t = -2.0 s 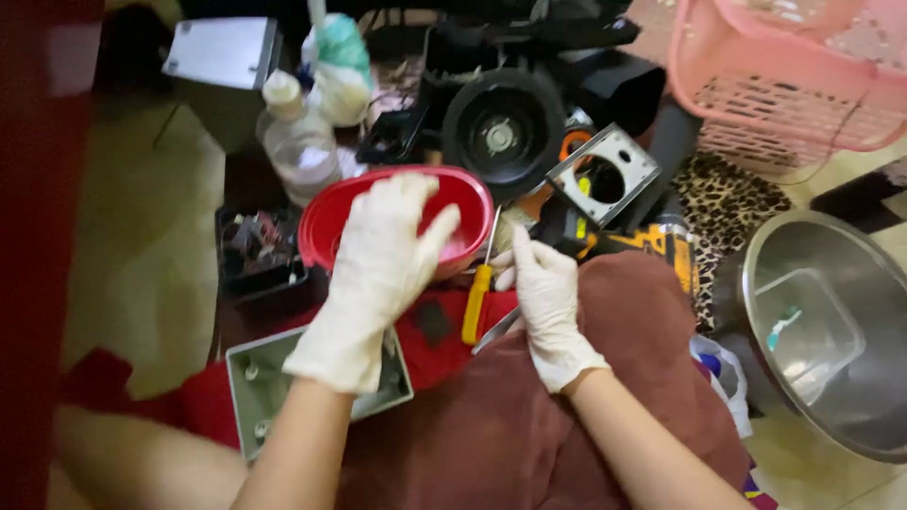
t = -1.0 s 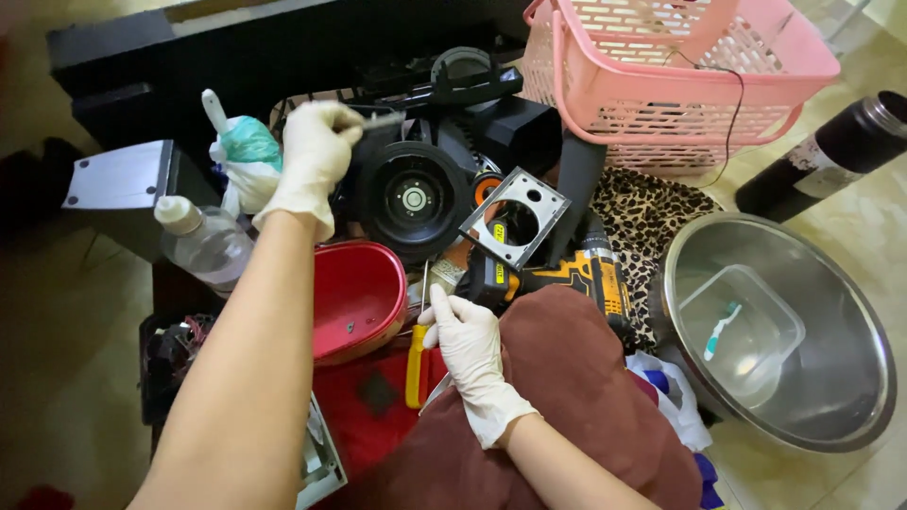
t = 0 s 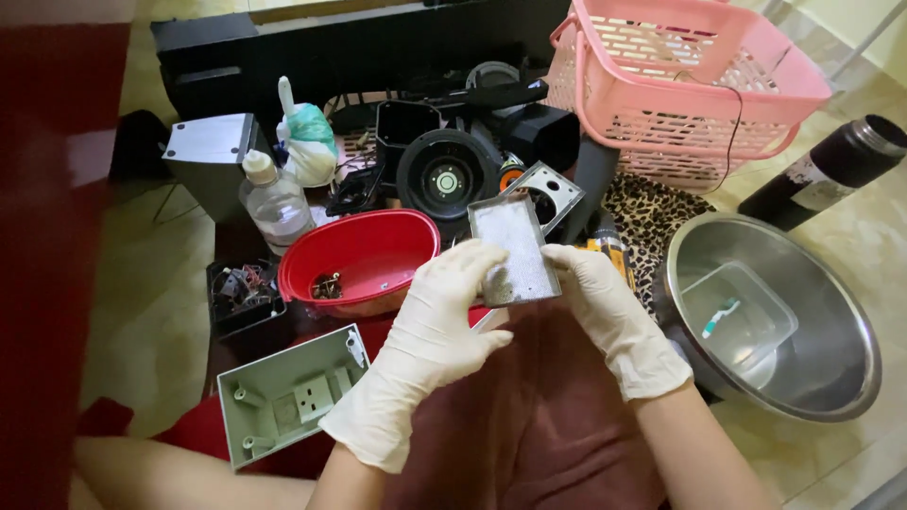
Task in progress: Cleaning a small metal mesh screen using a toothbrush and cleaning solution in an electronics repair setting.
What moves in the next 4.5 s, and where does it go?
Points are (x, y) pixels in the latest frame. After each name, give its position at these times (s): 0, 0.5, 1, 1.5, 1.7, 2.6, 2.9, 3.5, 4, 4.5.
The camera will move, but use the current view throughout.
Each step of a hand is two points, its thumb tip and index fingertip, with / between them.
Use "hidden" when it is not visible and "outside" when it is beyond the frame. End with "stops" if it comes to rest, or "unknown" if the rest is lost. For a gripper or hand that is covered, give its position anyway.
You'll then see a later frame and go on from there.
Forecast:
rectangular metal mesh screen: (513, 251) (384, 305) (282, 328) (355, 312) (355, 297) (667, 273) (671, 282) (670, 280) (645, 297) (567, 365)
teal and white toothbrush: (719, 317) (719, 317) (719, 317) (719, 317) (719, 317) (744, 308) (766, 302) (822, 318) (803, 266) (634, 314)
open gray plastic speaker housing: (293, 395) (293, 395) (281, 393) (225, 388) (212, 400) outside stops
left hand: (509, 347)/(510, 253) (377, 296)/(386, 292) (288, 305)/(295, 292) (367, 305)/(367, 288) (372, 288)/(370, 272) (676, 247)/(679, 254) (681, 257)/(676, 259) (659, 259)/(686, 258) (638, 266)/(642, 276) (532, 331)/(493, 326)
right hand: (543, 248)/(535, 247) (407, 298)/(404, 305) (349, 379)/(357, 382) (325, 390)/(332, 402) (341, 376)/(345, 393) (741, 302)/(760, 306) (759, 334)/(768, 322) (830, 344)/(821, 334) (822, 285)/(813, 298) (671, 339)/(656, 325)

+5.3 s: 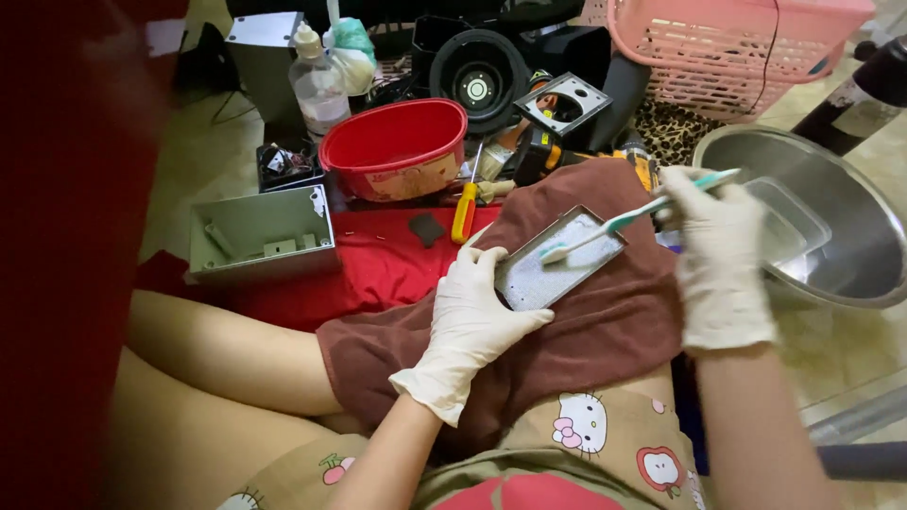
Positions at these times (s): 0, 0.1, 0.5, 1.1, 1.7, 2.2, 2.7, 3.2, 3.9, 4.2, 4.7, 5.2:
rectangular metal mesh screen: (558, 261) (555, 263) (547, 262) (553, 259) (548, 269) stops
teal and white toothbrush: (638, 214) (607, 223) (585, 229) (629, 189) (579, 230) (567, 241) (594, 227) (601, 223) (606, 219) (591, 232) (619, 226) (561, 255)
left hand: (543, 318)/(504, 254) (545, 322)/(504, 262) (538, 324)/(500, 264) (536, 319)/(499, 258) (536, 329)/(500, 267) (536, 331)/(500, 271) (533, 334)/(497, 274) (534, 333)/(497, 272) (533, 332)/(496, 274) (536, 331)/(498, 273) (529, 330)/(498, 269) (537, 328)/(500, 271)
right hand: (669, 175)/(675, 170) (629, 178)/(642, 188) (618, 176)/(622, 195) (656, 130)/(672, 147) (591, 170)/(613, 194) (578, 168)/(602, 191) (607, 154)/(622, 177) (617, 155)/(630, 173) (618, 153)/(640, 172) (608, 162)/(623, 184) (645, 165)/(659, 197) (526, 233)/(547, 231)

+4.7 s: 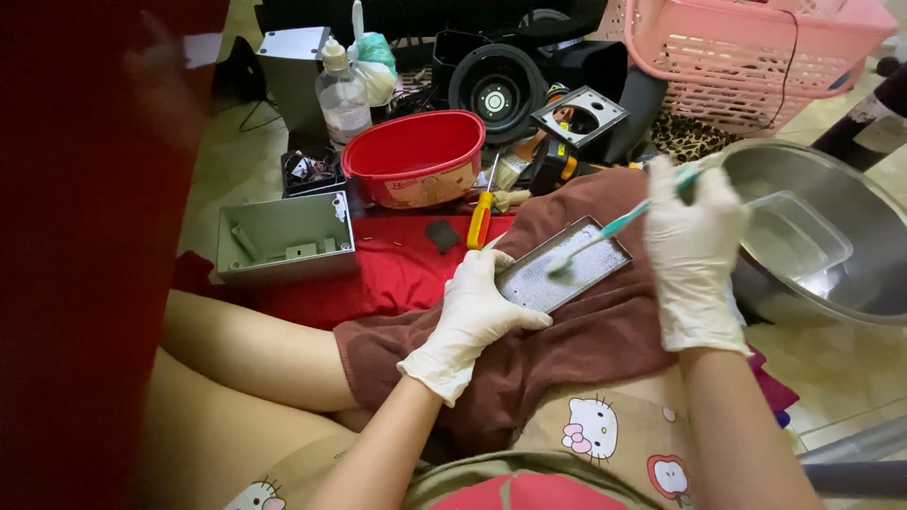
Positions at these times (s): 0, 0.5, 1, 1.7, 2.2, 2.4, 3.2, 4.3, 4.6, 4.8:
teal and white toothbrush: (629, 217) (571, 241) (592, 238) (603, 248) (618, 233) (588, 237) (611, 230) (610, 232) (617, 231) (623, 231)
left hand: (541, 326)/(511, 266) (550, 324)/(513, 268) (548, 325)/(511, 268) (547, 324)/(511, 265) (549, 322)/(512, 265) (547, 320)/(512, 263) (522, 292)/(483, 227) (507, 293)/(508, 316) (520, 276)/(507, 305) (523, 278)/(510, 310)
right hand: (659, 162)/(673, 193) (539, 229)/(560, 227) (589, 215)/(598, 237) (604, 218)/(606, 241) (617, 208)/(622, 236) (574, 213)/(582, 244) (609, 200)/(602, 227) (611, 200)/(602, 226) (619, 202)/(608, 221) (625, 196)/(610, 219)

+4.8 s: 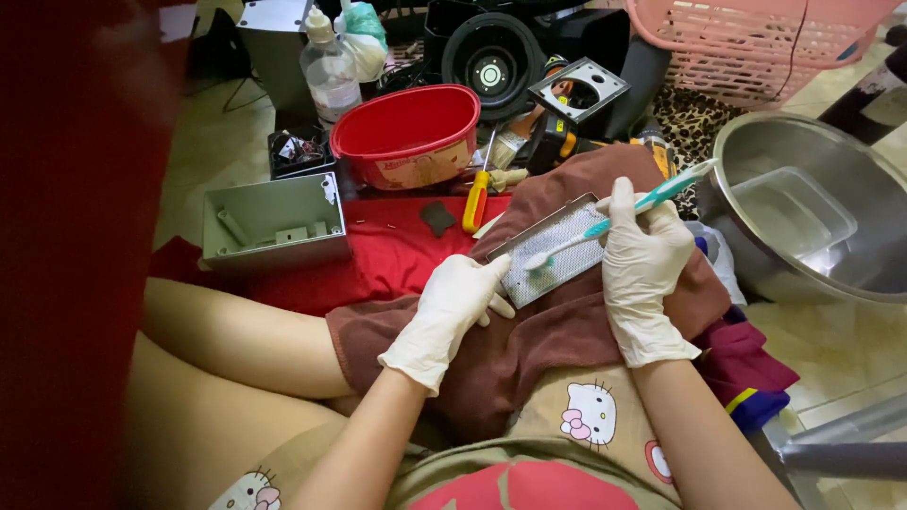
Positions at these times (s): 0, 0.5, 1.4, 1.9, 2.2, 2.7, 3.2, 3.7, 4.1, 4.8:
rectangular metal mesh screen: (550, 252) (553, 236) (543, 245) (545, 246) (539, 244) (545, 267) (544, 266) stops
teal and white toothbrush: (619, 217) (600, 218) (625, 229) (685, 186) (749, 169) (666, 206) (720, 202) (664, 215) (614, 223) (662, 217)
left hand: (517, 266)/(504, 298) (514, 265)/(505, 271) (502, 277)/(491, 277) (486, 276)/(488, 276) (466, 258)/(465, 264) (484, 277)/(494, 265) stops
right hand: (622, 181)/(606, 204) (579, 194)/(589, 201) (674, 170)/(632, 197) (654, 156)/(649, 163) (778, 136)/(750, 165) (683, 148)/(647, 188) (728, 157)/(699, 196) (669, 175)/(642, 206) (616, 187)/(592, 218) (660, 183)/(645, 210)

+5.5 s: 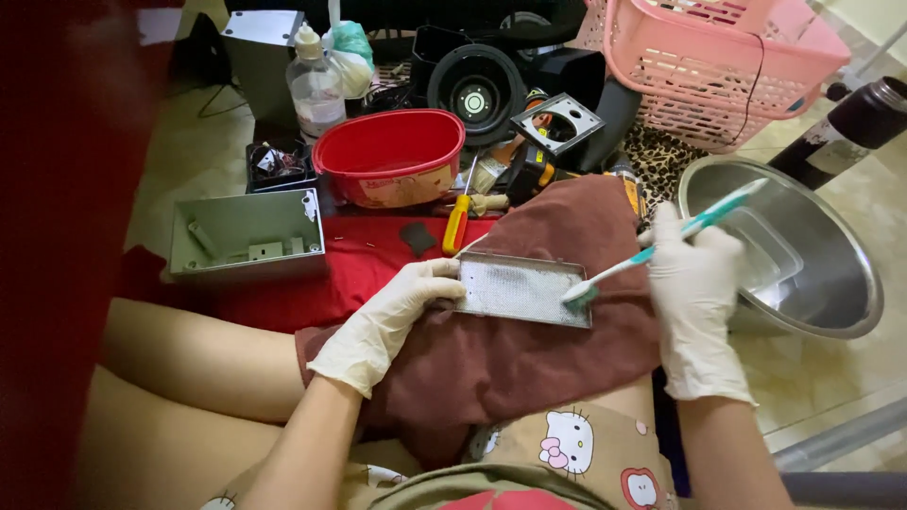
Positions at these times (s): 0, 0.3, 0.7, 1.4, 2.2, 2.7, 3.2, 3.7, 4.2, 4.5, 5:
rectangular metal mesh screen: (523, 289) (522, 292) (522, 291) (522, 281) (522, 283) (522, 287) (525, 282) (527, 287) (522, 284) (523, 275) (543, 260)
teal and white toothbrush: (665, 242) (567, 254) (655, 239) (640, 237) (653, 238) (667, 246) (663, 217) (593, 249) (562, 243) (656, 238) (711, 244)
left hand: (459, 290)/(479, 280) (475, 294)/(483, 266) (474, 296)/(482, 264) (496, 315)/(476, 244) (478, 320)/(481, 252) (482, 319)/(482, 256) (480, 311)/(484, 253) (501, 322)/(488, 245) (500, 320)/(486, 239) (468, 318)/(470, 243) (493, 252)/(496, 248)
right hand: (666, 208)/(647, 238) (557, 222)/(549, 252) (650, 200)/(639, 233) (613, 207)/(617, 231) (636, 214)/(627, 231) (650, 216)/(642, 250) (654, 184)/(642, 217) (564, 222)/(571, 243) (528, 231)/(537, 234) (642, 215)/(638, 228) (743, 217)/(726, 226)

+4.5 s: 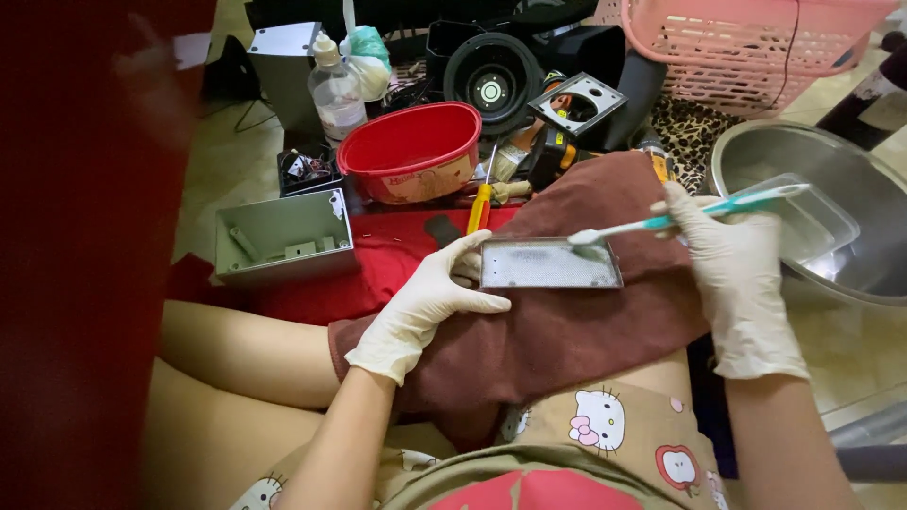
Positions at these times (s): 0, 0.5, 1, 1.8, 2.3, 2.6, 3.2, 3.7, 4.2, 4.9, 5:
rectangular metal mesh screen: (550, 264) (568, 246) (572, 245) (587, 269) (592, 283) (593, 280) (589, 279) (581, 283) stops
teal and white toothbrush: (689, 215) (753, 218) (736, 220) (749, 220) (724, 225) (726, 222) (718, 226) (602, 243) (651, 238) (619, 227) (610, 227)
left hand: (497, 309)/(496, 236) (517, 242)/(520, 238) (513, 231)/(525, 239) (558, 264)/(532, 239) (567, 291)/(537, 266) (571, 324)/(541, 262) (560, 325)/(537, 246) (555, 335)/(532, 251) (551, 336)/(530, 254) (560, 337)/(534, 255) (558, 334)/(530, 256)
right hand: (672, 193)/(669, 207) (787, 186)/(769, 197) (782, 181)/(735, 204) (803, 180)/(773, 195) (763, 185)/(724, 205) (758, 182)/(725, 203) (706, 195)/(689, 214) (572, 227)/(570, 248) (627, 214)/(627, 234) (586, 194)/(592, 225) (571, 197)/(580, 228)

